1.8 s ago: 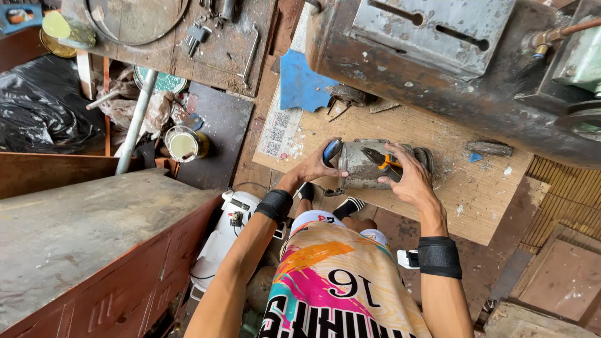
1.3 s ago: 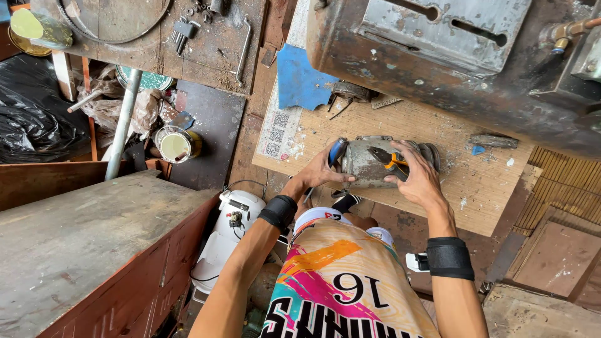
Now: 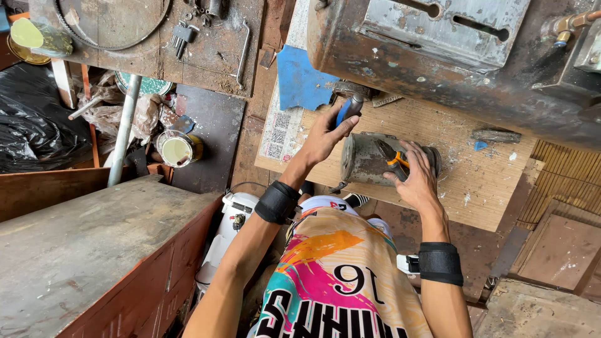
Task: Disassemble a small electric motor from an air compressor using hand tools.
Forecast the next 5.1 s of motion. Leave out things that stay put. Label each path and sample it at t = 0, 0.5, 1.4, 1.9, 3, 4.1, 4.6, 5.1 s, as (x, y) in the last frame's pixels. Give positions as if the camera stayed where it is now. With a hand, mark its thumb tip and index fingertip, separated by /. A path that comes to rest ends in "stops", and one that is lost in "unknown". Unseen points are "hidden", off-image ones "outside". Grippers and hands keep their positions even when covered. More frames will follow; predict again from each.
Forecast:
gray electric motor with pulley: (380, 160) (376, 157) (424, 179) (403, 168) (397, 161) (392, 156) (387, 153) (384, 155)
blue-handled screwdriver: (346, 112) (440, 186) (407, 155) (360, 164) (363, 155) stops
orange and black pliers: (395, 160) (390, 150) (478, 190) (433, 195) (446, 195) (460, 197) (440, 199) (442, 195)
left hand: (359, 123)/(354, 120) (446, 199)/(440, 182) (418, 160)/(415, 149) (380, 162)/(359, 160) (383, 159)/(362, 153) stops
right hand: (385, 177)/(402, 141) (397, 164)/(402, 139) (460, 199)/(464, 188) (419, 213)/(425, 200) (429, 209)/(438, 199) (450, 218)/(446, 210) (431, 221)/(434, 213) (428, 216)/(432, 213)

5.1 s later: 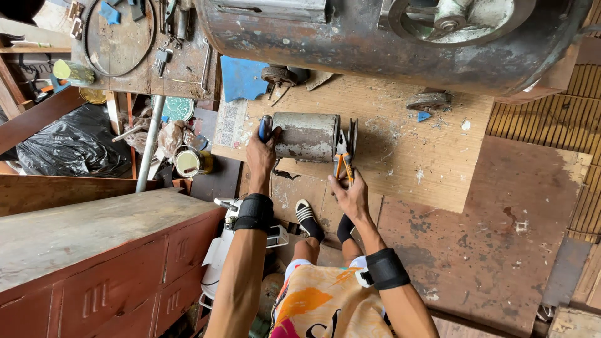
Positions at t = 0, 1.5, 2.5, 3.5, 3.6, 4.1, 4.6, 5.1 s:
blue-handled screwdriver: (265, 129) (263, 128) (255, 149) (297, 136) (296, 135) (302, 134) (275, 138) (244, 123)
orange and black pliers: (343, 158) (379, 158) (373, 141) (326, 141) (323, 139) (316, 147) (327, 144) (336, 116)
left hand: (279, 126)/(269, 129) (276, 125)/(265, 126) (264, 153)/(263, 150) (297, 142)/(295, 130) (297, 141)/(294, 132) (302, 139)/(298, 132) (280, 140)/(273, 138) (253, 120)/(252, 138)
right hand: (331, 178)/(340, 178) (360, 171)/(366, 174) (363, 159)/(381, 149) (309, 157)/(330, 145) (307, 156)/(327, 142) (302, 164)/(317, 148) (311, 156)/(326, 151) (326, 126)/(345, 123)

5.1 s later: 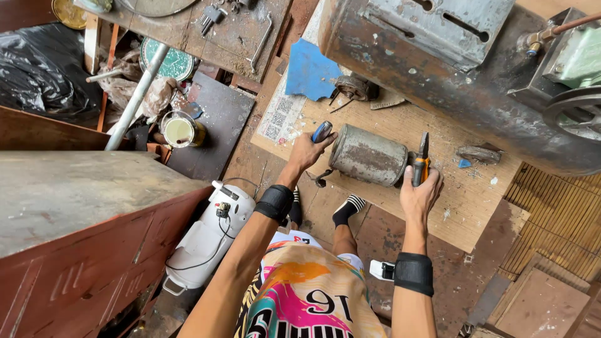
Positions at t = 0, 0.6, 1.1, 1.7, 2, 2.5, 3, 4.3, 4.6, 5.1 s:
gray electric motor with pulley: (370, 157) (361, 164) (366, 165) (364, 164) (363, 171) (361, 171) (361, 166) (361, 167) (365, 164) (368, 161)
blue-handled screwdriver: (320, 133) (328, 130) (319, 154) (321, 172) (323, 177) (331, 150) (330, 128) (322, 129) (320, 128) (329, 140)
orange and black pliers: (421, 161) (411, 159) (420, 189) (413, 179) (419, 177) (411, 160) (409, 159) (409, 169) (413, 163) (420, 154)
left hand: (335, 136)/(320, 150) (344, 132)/(330, 147) (334, 169)/(324, 153) (328, 183)/(322, 178) (330, 187)/(324, 183) (339, 169)/(336, 163) (336, 142)/(333, 133) (331, 141)/(323, 133) (331, 135)/(320, 133) (347, 149)/(335, 136)
right hand: (408, 168)/(426, 171) (402, 168)/(421, 165) (401, 185)/(417, 190) (401, 183)/(415, 181) (406, 183)/(421, 180) (402, 170)/(418, 163) (401, 169)/(417, 165) (401, 178)/(419, 173) (404, 173)/(420, 169) (408, 159)/(428, 160)

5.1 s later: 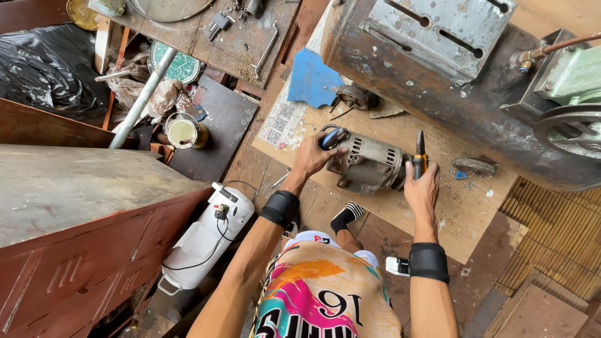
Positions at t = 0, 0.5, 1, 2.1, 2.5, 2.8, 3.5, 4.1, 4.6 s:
gray electric motor with pulley: (368, 162) (375, 151) (374, 150) (366, 175) (369, 174) (367, 173) (367, 172) (366, 177) (359, 174)
blue-handled screwdriver: (330, 140) (340, 115) (338, 117) (319, 166) (342, 192) (392, 211) (347, 179) (315, 153) (317, 154)
orange and black pliers: (420, 158) (397, 165) (393, 167) (370, 195) (373, 192) (381, 179) (381, 193) (422, 187) (409, 168)
left hand: (347, 150)/(335, 136) (355, 120)/(337, 120) (353, 122)/(337, 123) (326, 173)/(327, 160) (357, 196)/(352, 191) (398, 215)/(387, 205) (363, 177)/(352, 179) (325, 158)/(309, 170) (325, 150)/(320, 167)
right hand: (408, 163)/(428, 164) (390, 173)/(402, 171) (388, 174)/(397, 172) (377, 206)/(381, 192) (373, 205)/(384, 191) (374, 202)/(386, 191) (373, 201)/(387, 195) (410, 188)/(423, 194) (399, 181)/(413, 177)

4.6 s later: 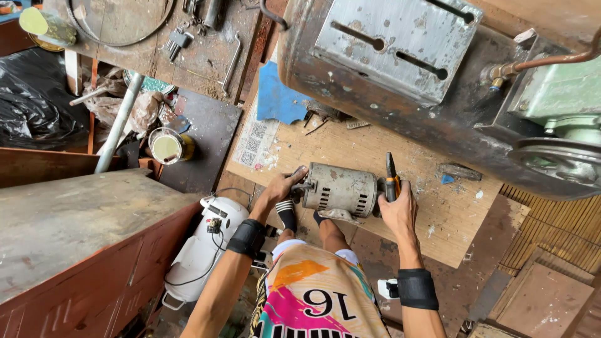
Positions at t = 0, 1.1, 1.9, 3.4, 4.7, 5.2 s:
gray electric motor with pulley: (342, 191) (345, 170) (339, 198) (334, 202) (333, 193) (333, 215)
blue-handled screwdriver: (298, 175) (294, 160) (293, 185) (294, 177) (283, 189) (284, 212)
orange and black pliers: (392, 179) (398, 182) (396, 222) (388, 197) (392, 215) (391, 223)
left hand: (304, 172)/(304, 186) (307, 173)/(299, 157) (300, 213)/(300, 175) (309, 181)/(295, 180) (297, 211)/(289, 185) (297, 237)/(287, 208)
right hand: (382, 194)/(397, 187) (385, 183)/(400, 177) (377, 221)/(391, 218) (375, 210)/(391, 200) (375, 212)/(391, 206) (377, 224)/(389, 220)

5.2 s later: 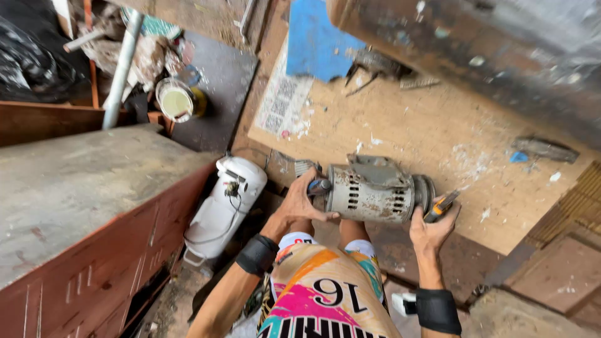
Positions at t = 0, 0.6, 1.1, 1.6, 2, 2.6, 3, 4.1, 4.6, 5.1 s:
gray electric motor with pulley: (374, 192) (376, 194) (372, 195) (366, 192) (371, 193) (380, 172) (381, 169) (380, 173) (375, 169) (375, 169)
blue-handled screwdriver: (318, 186) (319, 183) (317, 184) (312, 187) (319, 191) (325, 165) (324, 163) (324, 171) (327, 163) (324, 160)
orange and black pliers: (440, 207) (445, 206) (441, 206) (436, 205) (445, 218) (459, 195) (457, 199) (463, 206) (451, 188) (453, 180)
left hand: (332, 215)/(321, 182) (336, 217)/(321, 182) (335, 216)/(323, 180) (330, 207)/(317, 178) (324, 199)/(321, 182) (342, 181)/(327, 156) (342, 182)/(327, 154) (342, 198)/(322, 163) (345, 189)/(326, 158) (344, 183)/(327, 156)
right hand: (423, 206)/(439, 202) (426, 205)/(443, 203) (423, 201)/(439, 200) (414, 200)/(432, 197) (419, 211)/(430, 210) (430, 190)/(444, 186) (432, 187)/(441, 191) (445, 191)/(460, 194) (425, 187)/(445, 181) (428, 179)/(448, 173)

